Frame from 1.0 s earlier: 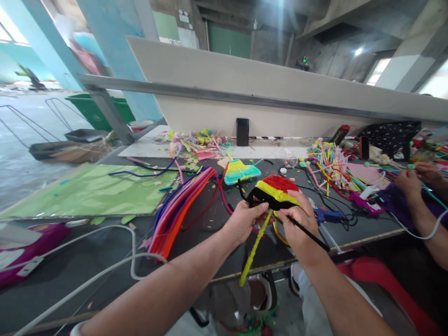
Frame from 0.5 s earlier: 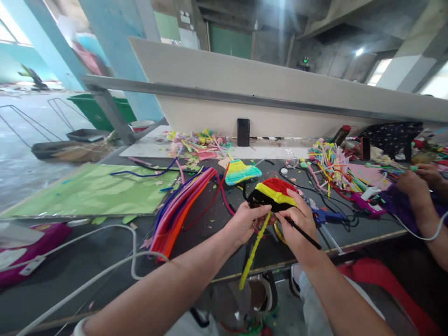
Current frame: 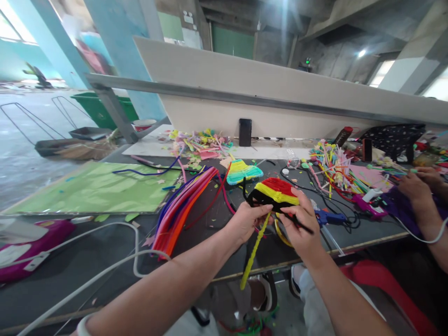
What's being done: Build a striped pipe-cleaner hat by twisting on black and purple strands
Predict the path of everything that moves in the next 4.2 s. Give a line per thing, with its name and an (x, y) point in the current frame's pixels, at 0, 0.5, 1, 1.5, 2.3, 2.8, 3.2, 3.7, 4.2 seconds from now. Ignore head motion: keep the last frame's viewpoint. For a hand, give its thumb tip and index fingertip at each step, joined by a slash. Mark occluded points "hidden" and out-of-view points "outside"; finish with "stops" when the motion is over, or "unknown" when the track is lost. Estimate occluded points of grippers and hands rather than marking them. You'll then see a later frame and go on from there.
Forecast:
red, yellow and black striped pipe-cleaner hat: (275, 194) (272, 192) (275, 194) (280, 200) (283, 201) (268, 187) stops
left hand: (274, 207)/(272, 205) (271, 205)/(270, 206) (272, 207)/(271, 209) (278, 214)/(278, 208) (279, 214)/(277, 213) (266, 200)/(266, 205) stops
right hand: (284, 216)/(282, 212) (306, 207)/(308, 195) (302, 212)/(302, 204) (282, 224)/(278, 221) (288, 215)/(293, 219) (311, 201)/(309, 196) (292, 213)/(291, 210) (294, 211)/(292, 208) (289, 210)/(287, 205)

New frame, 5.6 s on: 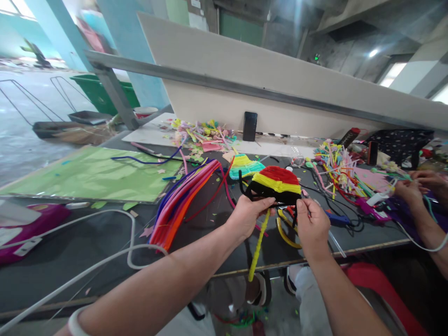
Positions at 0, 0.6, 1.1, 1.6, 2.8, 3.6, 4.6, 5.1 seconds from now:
right hand: (299, 202)/(295, 204) (290, 206)/(288, 201) (292, 205)/(292, 202) (306, 204)/(290, 202) (302, 210)/(306, 212) (325, 195)/(320, 193) (301, 209)/(300, 213) (296, 204)/(299, 213)

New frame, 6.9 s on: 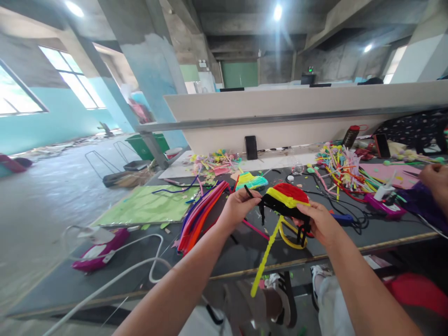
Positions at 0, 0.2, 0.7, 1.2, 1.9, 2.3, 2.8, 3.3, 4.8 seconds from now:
red, yellow and black striped pipe-cleaner hat: (287, 202) (287, 198) (278, 202) (282, 241) (292, 259) (293, 264) (291, 265) (292, 263) (295, 265)
left hand: (261, 201)/(258, 199) (258, 203)/(256, 200) (255, 199)/(253, 199) (266, 214)/(261, 215) (278, 226)/(271, 228) (279, 229)/(277, 233) (277, 224)/(272, 228) (268, 225)/(266, 217) (263, 245)/(272, 233)
right hand: (297, 204)/(293, 206) (298, 203)/(294, 202) (287, 207)/(284, 208) (288, 216)/(279, 215) (275, 241)/(276, 241) (276, 246)/(277, 245) (274, 246)/(283, 247) (274, 243)/(280, 246) (276, 243)/(275, 245)

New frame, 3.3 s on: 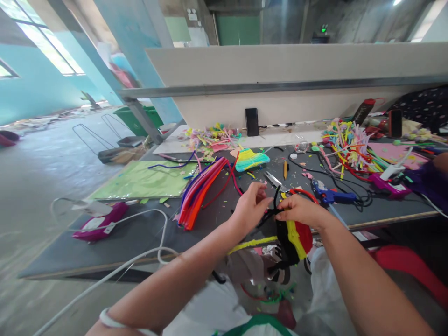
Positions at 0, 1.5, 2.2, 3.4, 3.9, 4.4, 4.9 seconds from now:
red, yellow and black striped pipe-cleaner hat: (294, 237) (296, 240) (295, 240) (278, 171) (271, 164) (263, 161) (271, 163)
left hand: (270, 201)/(268, 194) (265, 220)/(275, 210) (269, 215)/(274, 207) (257, 176)/(261, 177) (258, 172)/(259, 172) (250, 171)/(252, 171) (253, 172)/(260, 177)
right hand: (276, 219)/(282, 221) (278, 219)/(277, 221) (276, 219)/(278, 222) (290, 176)/(289, 183) (309, 162)/(303, 159) (276, 183)/(268, 176) (283, 182)/(282, 175)

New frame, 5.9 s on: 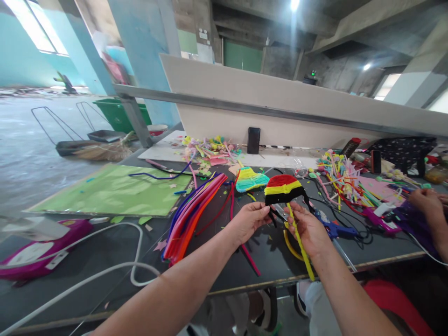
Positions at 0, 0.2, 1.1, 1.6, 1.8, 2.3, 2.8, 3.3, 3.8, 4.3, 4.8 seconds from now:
red, yellow and black striped pipe-cleaner hat: (283, 189) (284, 189) (273, 197) (269, 200) (270, 201) (270, 201) (269, 203) (270, 205) (279, 204) (277, 188) (280, 186)
left hand: (271, 209)/(273, 209) (271, 208)/(274, 210) (266, 205)/(263, 209) (266, 207)/(264, 210) (265, 208)/(264, 211) (267, 208)/(264, 213) (264, 210)/(266, 213) (266, 209)/(264, 212) (267, 203)/(262, 209) (254, 193)/(255, 199) (255, 195)/(255, 198)
right hand: (293, 212)/(292, 204) (294, 212)/(293, 204) (277, 205)/(272, 205) (270, 207)/(263, 209) (273, 205)/(266, 206) (271, 209)/(264, 209) (271, 206)/(265, 209) (264, 204)/(261, 207) (299, 192)/(304, 179) (287, 234)/(286, 225) (285, 203)/(283, 193)

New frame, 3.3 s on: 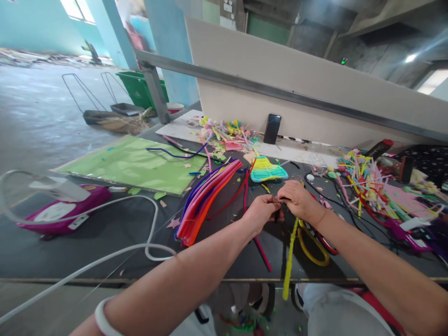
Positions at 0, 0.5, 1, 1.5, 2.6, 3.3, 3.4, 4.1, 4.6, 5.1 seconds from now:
red, yellow and black striped pipe-cleaner hat: (288, 201) (299, 201) (305, 184) (310, 183) (300, 202) (300, 209) (300, 209) (306, 208) (310, 206) (316, 206)
left hand: (283, 204)/(280, 207) (285, 198)/(279, 204) (278, 186)/(277, 193) (280, 187)/(278, 191) (283, 196)/(281, 193) (285, 200)/(283, 201) (285, 201)/(281, 201) (287, 214)/(278, 215) (285, 217)/(278, 221) (287, 215)/(285, 220)
right hand: (281, 199)/(278, 201) (329, 193)/(335, 178) (308, 236)/(306, 225) (314, 202)/(311, 190) (344, 210)/(333, 198) (323, 208)/(313, 202) (323, 209)/(313, 202) (327, 207)/(318, 202) (332, 208)/(324, 202) (338, 208)/(330, 202)

